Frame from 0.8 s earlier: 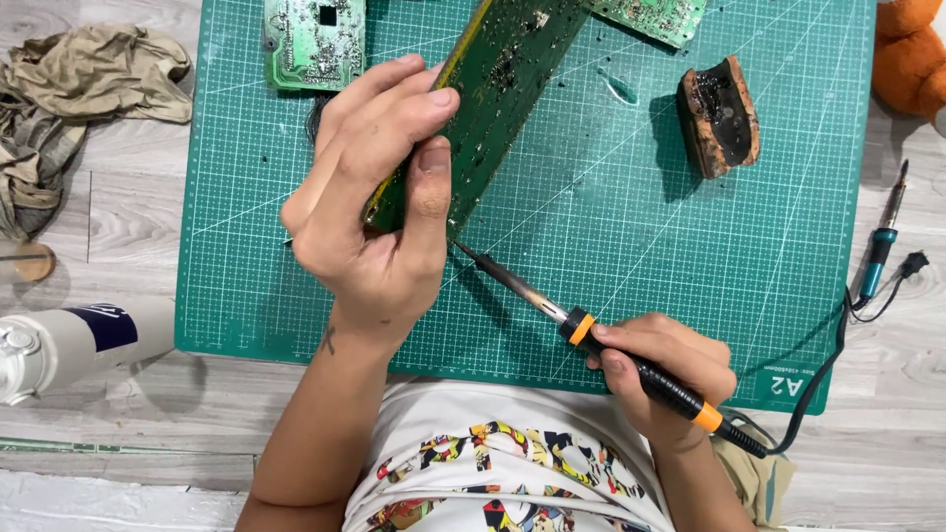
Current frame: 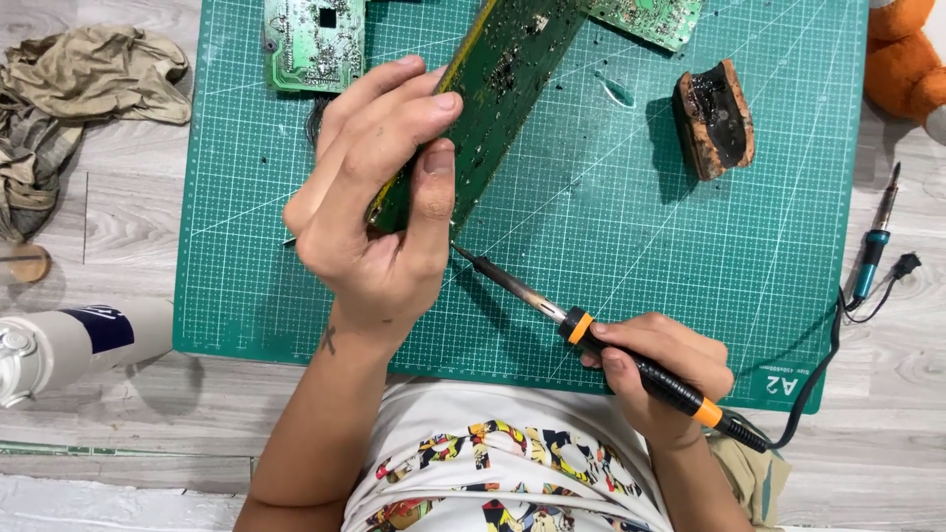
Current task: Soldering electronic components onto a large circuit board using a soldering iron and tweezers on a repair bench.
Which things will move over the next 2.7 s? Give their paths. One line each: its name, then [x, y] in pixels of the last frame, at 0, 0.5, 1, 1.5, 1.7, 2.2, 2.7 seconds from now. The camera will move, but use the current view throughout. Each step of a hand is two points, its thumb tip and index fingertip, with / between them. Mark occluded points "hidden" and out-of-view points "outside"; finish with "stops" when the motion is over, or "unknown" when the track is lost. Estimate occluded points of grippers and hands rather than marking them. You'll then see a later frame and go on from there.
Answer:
black and orange soldering iron: [606, 346] [606, 344] [604, 344] [605, 346] [606, 346] [607, 347] [628, 347]
left hand: [435, 142]/[449, 115] [432, 140]/[445, 111] [432, 139]/[445, 110] [428, 141]/[441, 114] [431, 141]/[445, 114] [426, 140]/[443, 109] [405, 151]/[430, 93]
right hand: [608, 347]/[600, 334] [610, 345]/[598, 332] [608, 344]/[598, 332] [610, 346]/[597, 333] [610, 347]/[599, 332] [613, 347]/[600, 333] [643, 344]/[627, 331]

